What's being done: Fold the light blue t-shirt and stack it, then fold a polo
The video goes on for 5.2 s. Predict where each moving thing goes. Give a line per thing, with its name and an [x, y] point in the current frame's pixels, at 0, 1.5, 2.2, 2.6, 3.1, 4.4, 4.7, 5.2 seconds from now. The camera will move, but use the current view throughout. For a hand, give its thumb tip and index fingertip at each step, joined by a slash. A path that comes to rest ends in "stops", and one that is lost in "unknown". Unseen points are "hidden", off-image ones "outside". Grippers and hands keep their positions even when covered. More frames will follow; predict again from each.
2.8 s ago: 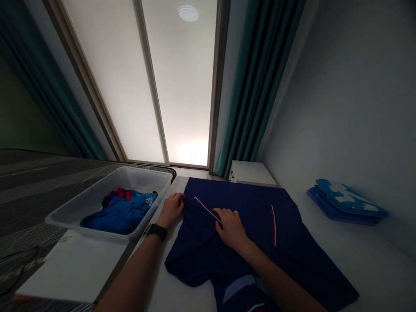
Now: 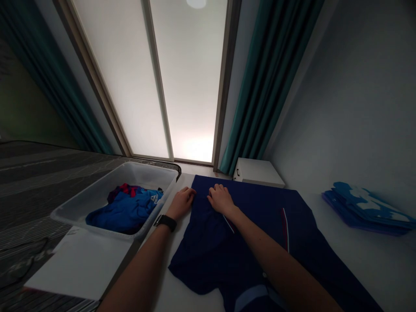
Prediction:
left hand: [193, 194]/[197, 195] [191, 195]/[194, 197] [188, 195]/[189, 197] [186, 193]/[188, 196] [185, 191]/[191, 191] [193, 195]/[197, 197] [194, 195]/[197, 194] [190, 191]/[194, 191]
right hand: [209, 195]/[210, 195] [211, 191]/[207, 183] [212, 195]/[208, 187] [212, 195]/[208, 189] [213, 196]/[208, 193] [212, 193]/[210, 188] [215, 199]/[210, 194] [219, 204]/[211, 191]

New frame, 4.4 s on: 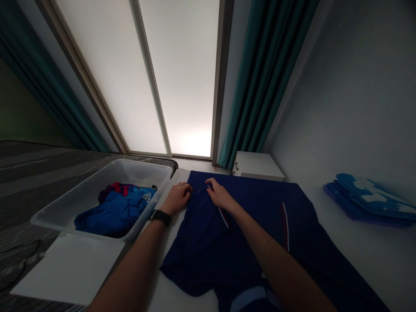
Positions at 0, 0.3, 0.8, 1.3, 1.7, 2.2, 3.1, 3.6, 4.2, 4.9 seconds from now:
left hand: [188, 193]/[192, 194] [189, 192]/[192, 191] [184, 188]/[188, 188] [188, 187]/[188, 189] [197, 193]/[197, 195] stops
right hand: [208, 189]/[205, 185] [210, 196]/[206, 191] [215, 202]/[207, 188] [212, 194]/[211, 192] [210, 192]/[210, 192] [210, 192]/[210, 192] [260, 189]/[253, 189] [228, 224]/[232, 228] [233, 224]/[228, 222] [239, 222]/[233, 223]

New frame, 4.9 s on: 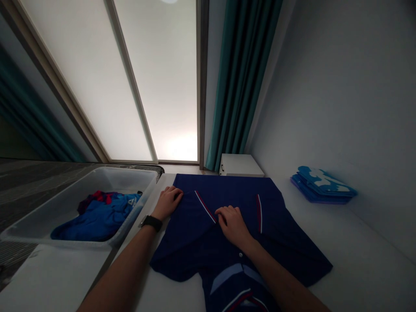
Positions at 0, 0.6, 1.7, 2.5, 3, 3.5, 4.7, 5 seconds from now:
left hand: [182, 194]/[183, 196] [181, 195]/[182, 196] [181, 195]/[183, 196] [180, 196]/[183, 196] [180, 196]/[183, 196] [181, 195]/[183, 196] [167, 251]/[172, 228] [150, 249]/[158, 240]
right hand: [220, 214]/[215, 216] [200, 192]/[196, 192] [189, 190]/[193, 194] [196, 189]/[196, 188] [187, 209]/[189, 195] [187, 218]/[188, 200] [196, 213]/[195, 199] [211, 195]/[205, 189]

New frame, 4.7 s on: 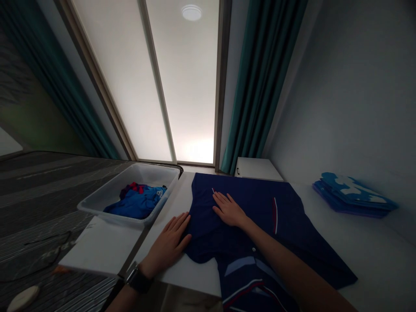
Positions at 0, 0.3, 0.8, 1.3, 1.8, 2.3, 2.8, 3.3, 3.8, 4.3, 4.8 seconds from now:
left hand: [189, 235]/[192, 217] [176, 230]/[181, 225] [186, 243]/[187, 233] [176, 233]/[179, 231] [183, 245]/[183, 240] [179, 243]/[179, 246] [175, 243]/[175, 248] [170, 244]/[170, 250] [176, 244]/[178, 237] [176, 243]/[178, 244] [179, 242]/[179, 238]
right hand: [213, 207]/[212, 196] [228, 192]/[222, 187] [212, 250]/[209, 227] [219, 244]/[213, 226] [223, 240]/[216, 229] [207, 219]/[201, 214] [196, 192]/[197, 191] [198, 191]/[199, 190] [197, 193]/[194, 190] [189, 215]/[189, 201] [213, 210]/[211, 201]

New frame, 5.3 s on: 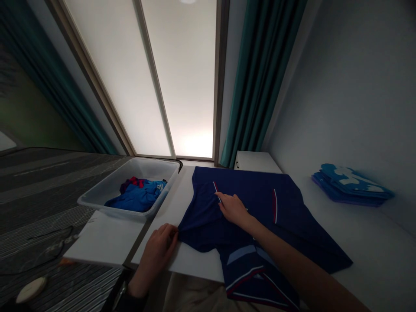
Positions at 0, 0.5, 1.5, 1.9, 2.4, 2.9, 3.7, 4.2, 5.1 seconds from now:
left hand: [176, 234]/[177, 236] [172, 233]/[172, 237] [187, 241]/[192, 219] [197, 213]/[200, 197] [229, 224]/[234, 207] [230, 226]/[233, 207] [229, 223]/[232, 206] [211, 197]/[207, 184] [204, 187]/[199, 178]
right hand: [220, 203]/[215, 195] [224, 204]/[219, 199] [199, 197]/[196, 188] [252, 190]/[245, 183] [269, 207]/[271, 196] [262, 212]/[264, 197] [261, 214]/[262, 200] [266, 213]/[269, 200] [266, 212]/[268, 200]

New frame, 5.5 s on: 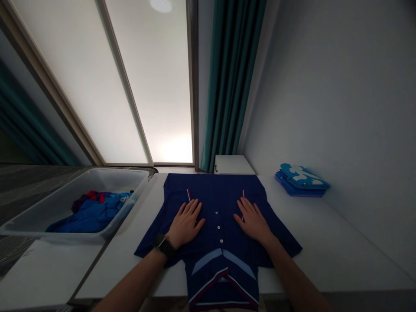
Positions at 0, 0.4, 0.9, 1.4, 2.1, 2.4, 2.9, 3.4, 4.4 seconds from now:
navy blue polo shirt: [217, 217] [217, 217] [217, 217] [217, 217] [218, 216] [217, 214] [216, 210] [216, 209] [217, 207]
left hand: [204, 219]/[203, 204] [211, 232]/[214, 214] [214, 249]/[218, 227] outside/[225, 268] [213, 257]/[217, 260] [214, 228]/[199, 243] [208, 207]/[201, 211] [198, 207]/[196, 201] [197, 215]/[197, 205]
right hand: [235, 214]/[238, 201] [226, 230]/[225, 210] [220, 240]/[218, 220] [236, 264]/[222, 246] [246, 263]/[231, 248] [245, 252]/[242, 250] [232, 210]/[237, 214] [229, 212]/[235, 212] [231, 207]/[236, 206]

